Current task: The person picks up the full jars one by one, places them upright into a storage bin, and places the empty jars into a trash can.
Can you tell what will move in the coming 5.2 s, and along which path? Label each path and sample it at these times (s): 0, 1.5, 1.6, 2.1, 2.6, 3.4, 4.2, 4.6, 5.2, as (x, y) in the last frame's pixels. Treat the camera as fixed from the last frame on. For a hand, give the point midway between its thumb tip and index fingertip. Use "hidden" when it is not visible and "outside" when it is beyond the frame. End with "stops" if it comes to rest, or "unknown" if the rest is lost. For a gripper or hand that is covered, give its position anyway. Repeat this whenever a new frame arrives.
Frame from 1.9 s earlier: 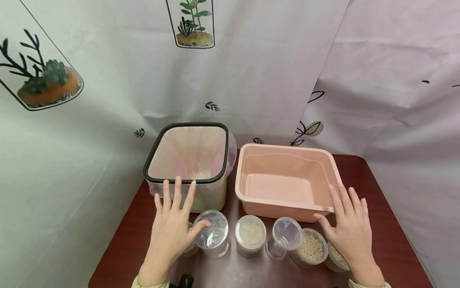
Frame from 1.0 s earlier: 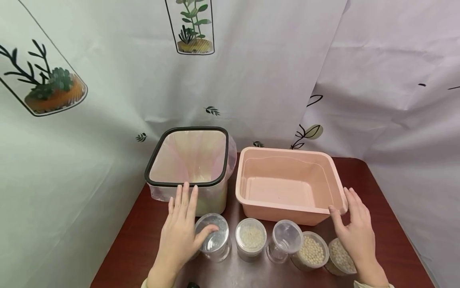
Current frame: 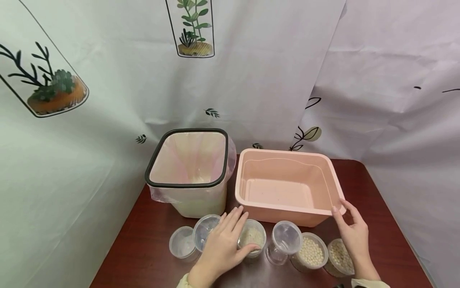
clear lidded jar of pale grains: (252, 239) (254, 240) (254, 239) (248, 232) (247, 223) (257, 191) (261, 185) (259, 188) (257, 191)
left hand: (250, 232) (258, 240) (258, 239) (255, 234) (255, 228) (262, 192) (267, 187) (264, 189) (264, 194)

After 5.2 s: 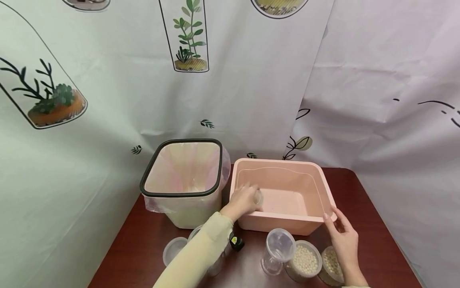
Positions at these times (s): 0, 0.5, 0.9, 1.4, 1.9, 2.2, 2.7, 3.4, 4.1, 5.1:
clear lidded jar of soybeans: (304, 260) (304, 260) (304, 260) (304, 260) (304, 260) (304, 260) (304, 260) (304, 260) (307, 255) (317, 249)
left hand: (259, 201) (265, 197) (278, 202) (314, 235) (331, 259) (337, 264) (331, 263) (318, 259) (314, 262) (324, 256)

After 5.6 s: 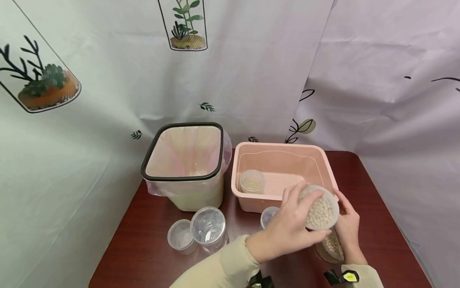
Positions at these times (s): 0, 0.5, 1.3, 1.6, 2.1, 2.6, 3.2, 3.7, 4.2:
clear lidded jar of soybeans: (318, 209) (296, 174) (286, 171) (285, 175) (282, 182) (282, 185) (277, 187) stops
left hand: (325, 216) (303, 179) (292, 174) (288, 179) (288, 185) (286, 187) (278, 184) (286, 178) (309, 183)

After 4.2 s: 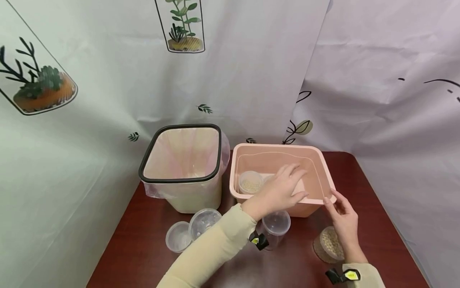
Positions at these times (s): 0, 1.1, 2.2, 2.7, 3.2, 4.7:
clear lidded jar of soybeans: (328, 245) (328, 245) (328, 245) (328, 245) (339, 240) (366, 225)
left hand: (307, 184) (351, 235) (345, 255) (344, 254) (341, 252) (351, 232)
right hand: (330, 197) (360, 209) (366, 217) (365, 218) (365, 219) (355, 209)

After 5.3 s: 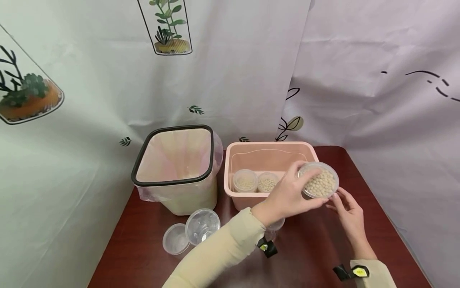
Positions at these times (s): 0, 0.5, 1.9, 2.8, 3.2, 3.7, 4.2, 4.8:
clear lidded jar of soybeans: (318, 182) (304, 173) (298, 169) (305, 180) (301, 180) (297, 187) (291, 188) (291, 188)
left hand: (322, 187) (308, 175) (300, 170) (304, 181) (299, 184) (296, 186) (299, 177) (298, 167)
right hand: (335, 194) (328, 193) (324, 193) stops

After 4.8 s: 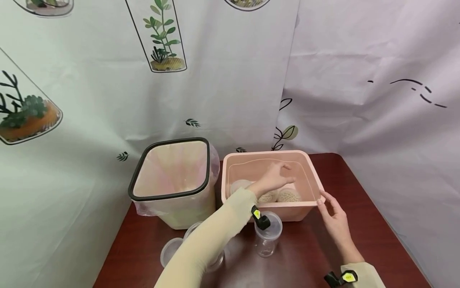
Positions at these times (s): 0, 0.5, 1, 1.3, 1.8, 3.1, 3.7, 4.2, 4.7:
tall narrow empty clear jar: (267, 234) (267, 234) (267, 234) (267, 234) (267, 234) (262, 232) (259, 220) (251, 205) (243, 180)
left hand: (292, 175) (286, 170) (274, 169) (261, 173) (232, 182) (148, 189) (150, 194) stops
right hand: (320, 199) (313, 198) (292, 207) (280, 220) (267, 233) (261, 233) (260, 222) (261, 204) (259, 179)

